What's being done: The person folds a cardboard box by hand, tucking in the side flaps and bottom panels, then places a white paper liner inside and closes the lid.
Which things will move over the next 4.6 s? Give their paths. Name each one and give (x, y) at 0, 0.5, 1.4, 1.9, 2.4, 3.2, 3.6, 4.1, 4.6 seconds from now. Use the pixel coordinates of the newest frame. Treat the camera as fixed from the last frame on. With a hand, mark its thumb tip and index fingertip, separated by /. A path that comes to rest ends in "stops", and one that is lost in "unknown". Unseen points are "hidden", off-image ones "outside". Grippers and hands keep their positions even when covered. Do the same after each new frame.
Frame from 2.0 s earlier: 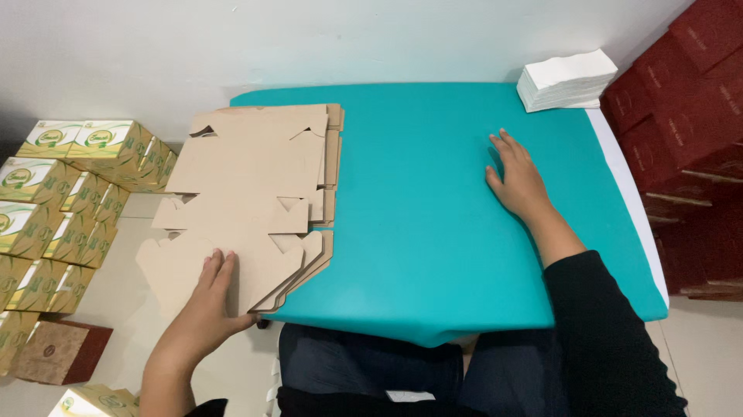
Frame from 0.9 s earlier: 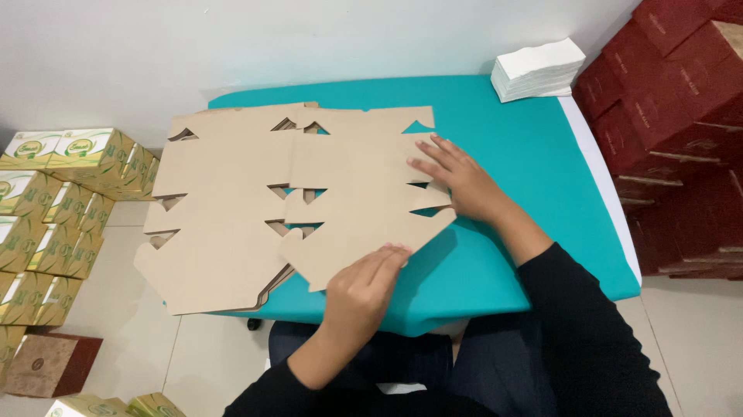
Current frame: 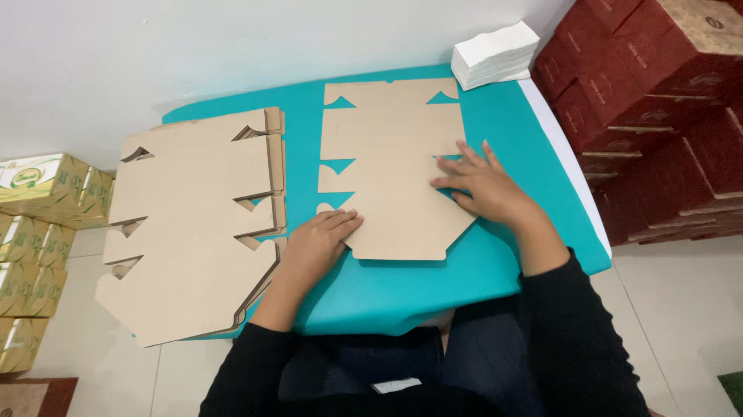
die-cut cardboard box blank: (392, 169) (387, 177) (387, 182) (388, 182) (389, 181) (390, 181) (388, 182) (386, 181) (392, 186)
left hand: (338, 238)/(359, 222) (347, 248)/(361, 239) (389, 290)/(395, 257) (398, 300)/(396, 258) (397, 285)/(396, 258) (394, 282)/(395, 263) (400, 291)/(393, 264) (386, 273)/(387, 251) (365, 283)/(376, 252)
right hand: (454, 197)/(433, 186) (455, 265)/(428, 221) (438, 279)/(421, 255) (429, 288)/(418, 264) (429, 278)/(420, 260) (433, 277)/(418, 258) (422, 290)/(418, 262) (418, 266)/(415, 235) (435, 277)/(427, 273)

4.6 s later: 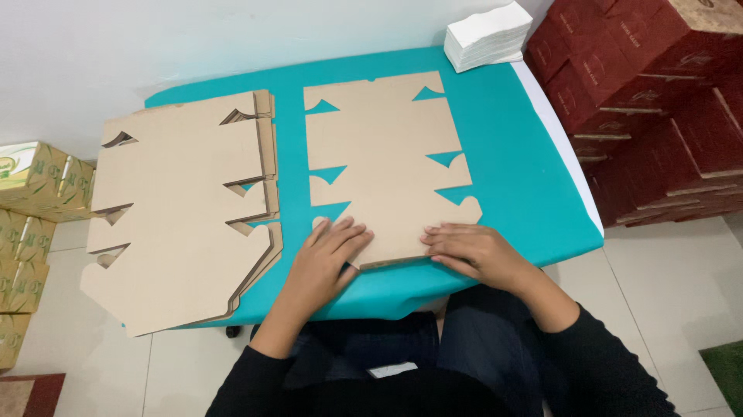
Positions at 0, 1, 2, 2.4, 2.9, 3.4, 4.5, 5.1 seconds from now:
die-cut cardboard box blank: (387, 168) (392, 135) (394, 132) (394, 120) (392, 147) (407, 119) (388, 141) (381, 142)
left hand: (360, 266)/(372, 235) (364, 165)/(347, 139) (357, 188)/(328, 142) (327, 146)/(317, 140) (340, 152)/(329, 143) (340, 164)/(341, 137) (338, 169)/(321, 141) (376, 177)/(370, 142)
right hand: (431, 257)/(424, 255) (426, 155)/(443, 123) (433, 186)/(470, 137) (464, 164)/(474, 123) (453, 178)/(450, 173) (455, 155)/(456, 167) (418, 151)/(436, 143) (410, 149)/(420, 143)

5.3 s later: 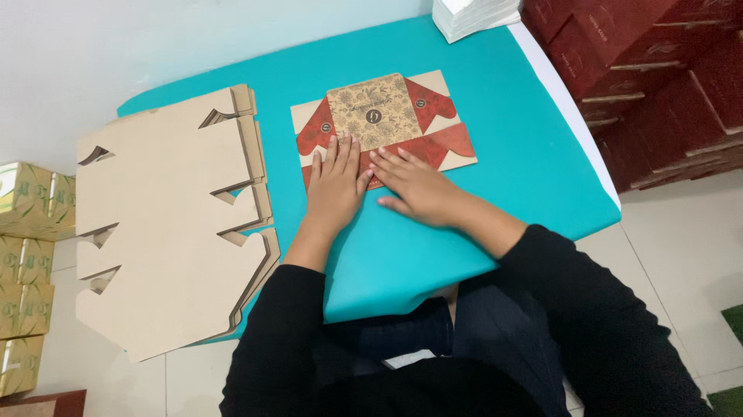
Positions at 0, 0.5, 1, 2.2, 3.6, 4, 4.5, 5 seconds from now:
die-cut cardboard box blank: (378, 131) (378, 135) (377, 135) (382, 74) (381, 134) (386, 131) stops
left hand: (371, 173)/(357, 141) (372, 180)/(356, 145) (369, 173)/(328, 129) (348, 178)/(241, 101) (380, 191)/(346, 135) (379, 198)/(351, 142) (375, 208)/(350, 144) (357, 167)/(327, 125)
right hand: (377, 201)/(370, 170) (425, 202)/(417, 171) (441, 183)/(465, 153) (457, 115)/(456, 110) (426, 143)/(426, 106) (391, 233)/(374, 214) (433, 214)/(427, 205) (476, 121)/(480, 106)

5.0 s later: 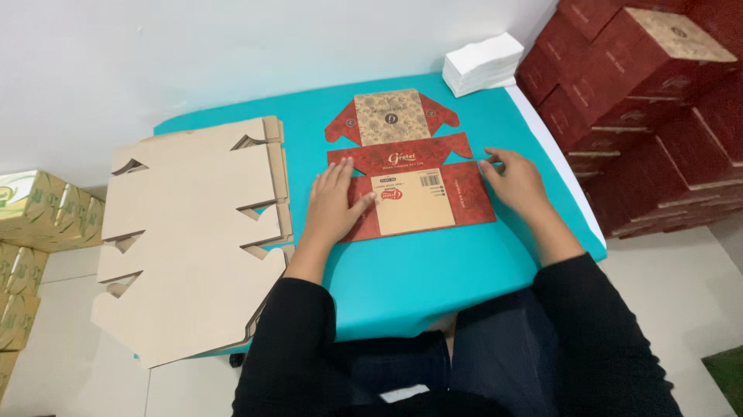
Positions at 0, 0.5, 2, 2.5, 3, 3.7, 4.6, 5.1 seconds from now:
die-cut cardboard box blank: (403, 166) (408, 170) (375, 204) (380, 205) (415, 199) (417, 186) (419, 183) (418, 179)
left hand: (376, 195)/(352, 157) (348, 164)/(328, 144) (292, 206)/(310, 167) (311, 213)/(294, 205) (328, 170)/(326, 150) (365, 264)/(361, 218) (371, 256)/(365, 244) (373, 256)/(356, 229)
right hand: (481, 164)/(484, 151) (463, 136)/(459, 132) (412, 200)/(400, 177) (427, 211)/(431, 182) (415, 218)/(415, 175) (413, 204)/(414, 164) (412, 202)/(414, 165) (378, 233)/(375, 227)

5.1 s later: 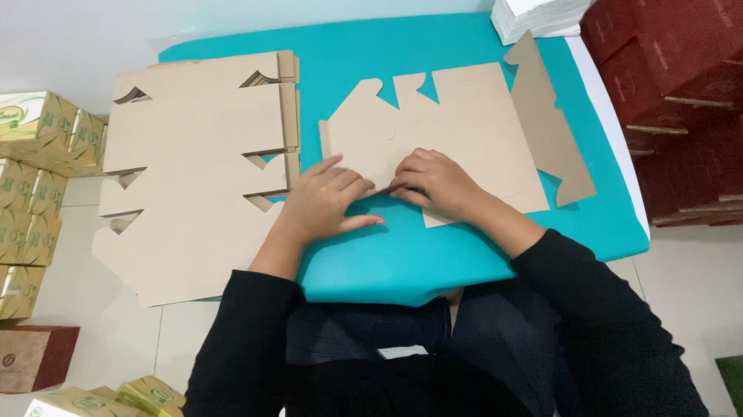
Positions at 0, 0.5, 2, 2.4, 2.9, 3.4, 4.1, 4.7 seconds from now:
die-cut cardboard box blank: (447, 139) (446, 146) (452, 144) (451, 135) (449, 134) (452, 130) (449, 132) (427, 130)
left hand: (385, 220)/(370, 188) (365, 190)/(324, 123) (427, 187)/(436, 138) (419, 166)/(424, 132) (424, 180)/(414, 121) (425, 181)/(417, 123) (435, 189)/(437, 165) (435, 193)/(435, 165)
right hand: (394, 195)/(392, 188) (392, 182)/(392, 140) (457, 193)/(451, 172) (447, 179)/(448, 176) (446, 175)/(445, 171) (451, 177)/(459, 184) (540, 159)/(530, 145) (495, 173)/(490, 149)

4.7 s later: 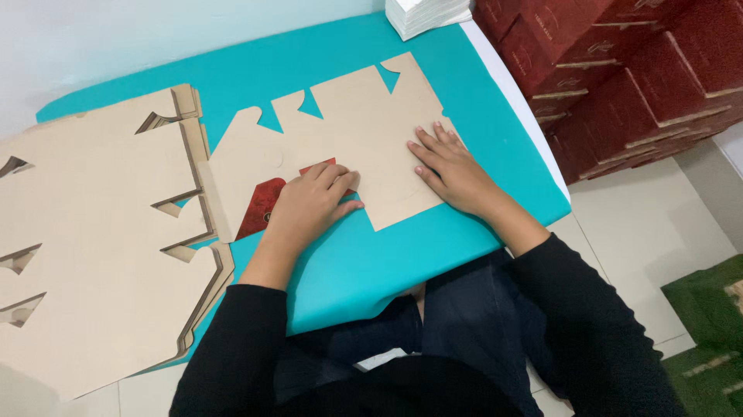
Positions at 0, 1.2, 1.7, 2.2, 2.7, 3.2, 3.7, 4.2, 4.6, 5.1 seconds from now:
left hand: (361, 203)/(355, 175) (366, 198)/(355, 162) (349, 184)/(341, 168) (374, 206)/(369, 180) (379, 207)/(367, 183) (377, 205)/(361, 184) (375, 203)/(368, 173) (391, 199)/(380, 169) (438, 200)/(438, 151) (438, 194)/(432, 158)
right hand: (416, 170)/(407, 147) (427, 182)/(424, 165) (409, 149)/(431, 151) (406, 151)/(429, 152) (383, 186)/(377, 181) (439, 165)/(426, 162) (484, 152)/(476, 136) (473, 151)/(467, 145) (460, 141)/(467, 142) (448, 159)/(443, 159)

